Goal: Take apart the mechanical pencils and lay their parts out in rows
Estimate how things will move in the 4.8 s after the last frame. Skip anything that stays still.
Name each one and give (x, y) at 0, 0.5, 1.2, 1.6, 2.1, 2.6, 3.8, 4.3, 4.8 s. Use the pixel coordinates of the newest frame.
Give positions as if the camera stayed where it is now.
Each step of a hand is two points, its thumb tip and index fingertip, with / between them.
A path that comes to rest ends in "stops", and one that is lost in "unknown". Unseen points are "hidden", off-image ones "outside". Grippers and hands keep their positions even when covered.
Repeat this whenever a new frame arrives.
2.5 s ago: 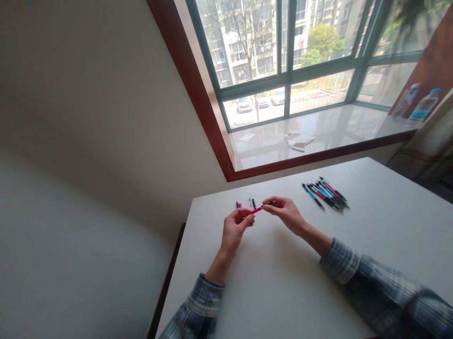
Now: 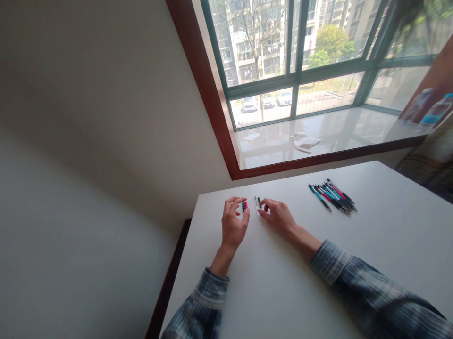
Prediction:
pink pencil barrel with black end: (265, 207) (277, 202) (269, 206) (266, 209) (264, 210) (263, 210) (261, 210) (261, 209) (256, 211)
left hand: (247, 209)/(247, 200) (243, 210)/(244, 204) (242, 210)/(243, 203) (249, 215)/(253, 214) (250, 216)/(255, 215) (249, 215)/(253, 214) (247, 214)/(250, 213) (246, 213)/(249, 213) (238, 211)/(239, 206)
right hand: (261, 209)/(259, 207) (276, 196)/(272, 196) (274, 208)/(277, 211) (270, 210)/(274, 214) (267, 214)/(266, 212) (264, 215)/(263, 213) (262, 214)/(262, 212) (262, 212)/(262, 210) (268, 207)/(264, 205)

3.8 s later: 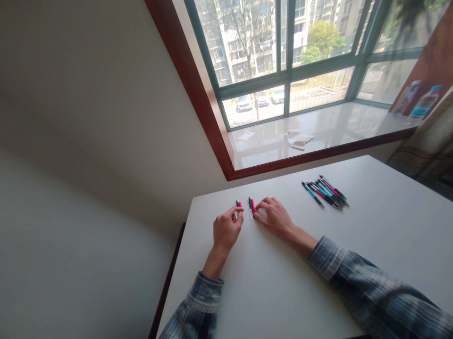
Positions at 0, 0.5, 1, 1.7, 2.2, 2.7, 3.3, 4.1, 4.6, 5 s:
pink mechanical pencil: (328, 192) (328, 192) (328, 192) (328, 192) (328, 192) (328, 192) (328, 192) (313, 189) (314, 182) (279, 197)
left hand: (240, 213)/(243, 213) (239, 212)/(243, 212) (231, 210)/(232, 206) (230, 211)/(231, 208) (230, 211)/(232, 208) (232, 211)/(234, 210) (232, 212)/(234, 211) (235, 211)/(237, 212) (238, 211)/(240, 212) (245, 215)/(246, 214)
right hand: (256, 213)/(256, 211) (256, 210)/(257, 209) (262, 206)/(258, 204) (296, 192)/(293, 191) (319, 183)/(318, 183) (313, 187)/(315, 186) (310, 194)/(314, 192) (312, 191)/(307, 186) (312, 183)/(313, 180) (280, 189)/(280, 186)

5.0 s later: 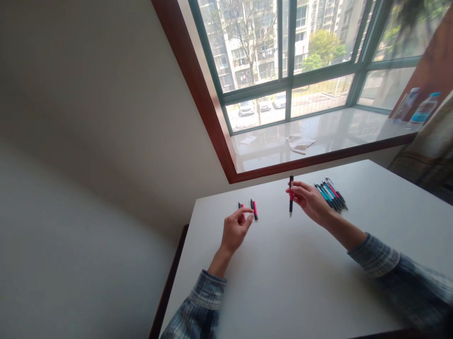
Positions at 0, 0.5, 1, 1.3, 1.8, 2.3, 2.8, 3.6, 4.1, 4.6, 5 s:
pink mechanical pencil: (291, 196) (278, 206) (275, 213) (275, 219) (273, 220) (276, 222) (278, 222) (279, 222) (282, 222) stops
black pencil grip section: (291, 208) (265, 208) (260, 212) (260, 216) (258, 217) (262, 220) (263, 221) stops
small metal pencil tip: (291, 216) (257, 207) (253, 209) (253, 211) (252, 213) (255, 215) (257, 216) (258, 217) (250, 217) (247, 227) (247, 226)
left hand: (254, 215)/(254, 215) (261, 217)/(257, 213) (252, 211)/(252, 212) (252, 211)/(256, 208) (252, 211)/(252, 216) (255, 213)/(257, 216) (260, 216)/(259, 218) (260, 215)/(258, 218) (251, 218)/(251, 218) (245, 231)/(249, 230) (245, 230)/(248, 230)
right hand: (290, 189)/(288, 186) (281, 212)/(285, 210) (276, 218)/(278, 222) (275, 221)/(270, 234) (272, 229)/(271, 234) (274, 226)/(272, 235) (273, 221)/(269, 234) (271, 228)/(273, 232) stops

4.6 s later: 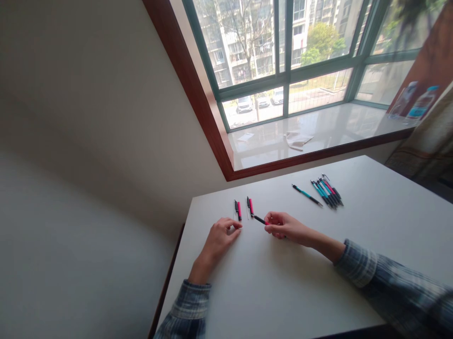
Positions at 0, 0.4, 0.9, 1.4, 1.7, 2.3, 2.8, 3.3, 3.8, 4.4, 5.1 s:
pink mechanical pencil: (270, 225) (270, 225) (269, 225) (267, 227) (267, 230) (264, 230) (266, 235) (264, 229) stops
left hand: (239, 230)/(242, 229) (239, 229)/(242, 229) (240, 226)/(243, 222) (256, 218)/(262, 213) (255, 218)/(263, 217) (254, 219)/(259, 220) (253, 222)/(259, 225) (254, 217)/(259, 214) (256, 221)/(259, 212) (256, 220)/(254, 220) (257, 221)/(251, 224)
right hand: (264, 228)/(267, 227) (263, 229)/(267, 228) (264, 222)/(265, 228) (265, 221)/(260, 232) (265, 223)/(263, 235) (263, 223)/(261, 236) (263, 228)/(263, 244) (262, 223)/(264, 234) (261, 230)/(263, 237) (261, 229)/(265, 235) (259, 234)/(266, 233)

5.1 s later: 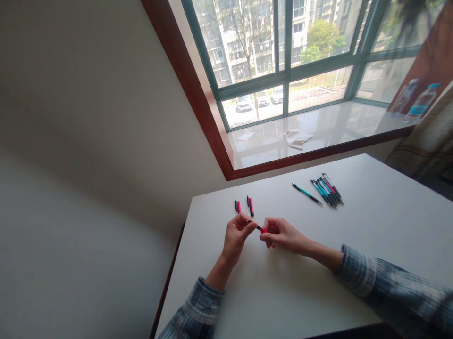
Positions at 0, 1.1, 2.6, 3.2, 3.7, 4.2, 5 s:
pink mechanical pencil: (265, 232) (266, 231) outside (444, 321) (398, 290) (382, 288) (256, 234)
black pencil grip section: (256, 227) (237, 216) (275, 232) (290, 233) (303, 234) (279, 257) (230, 249)
small metal spring: hidden hidden (335, 269) (335, 269) (335, 269) (348, 285) (249, 236)
left hand: (257, 223)/(251, 226) (232, 212)/(233, 213) (275, 227)/(267, 225) unknown
right hand: (259, 236)/(266, 235) (259, 236)/(265, 236) (430, 334)/outside (408, 298)/(402, 299) (371, 278)/(363, 268) (360, 285)/(356, 277) (254, 239)/(253, 243)

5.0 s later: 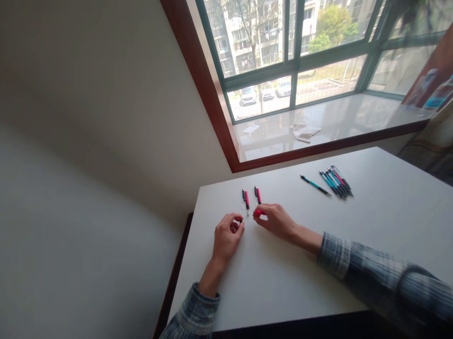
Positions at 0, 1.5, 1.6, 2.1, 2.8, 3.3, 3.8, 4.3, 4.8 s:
pink mechanical pencil: (260, 213) (257, 221) (259, 217) (255, 222) (261, 204) (264, 201) (264, 209) (259, 216) (261, 209)
black pencil grip section: (237, 224) (246, 228) (246, 228) (244, 227) (246, 224) (253, 225) stops
left hand: (243, 223)/(244, 221) (244, 226)/(247, 220) (243, 228)/(246, 219) (248, 236)/(247, 223) (250, 233)/(247, 220) (256, 233)/(254, 219) (254, 231)/(254, 217) stops
right hand: (259, 217)/(258, 220) (257, 220)/(250, 221) (257, 219)/(252, 220) (253, 221)/(247, 223) (261, 208)/(251, 203) (265, 202)/(258, 196) (263, 208)/(258, 204) (263, 219)/(257, 211) (263, 215)/(256, 201)

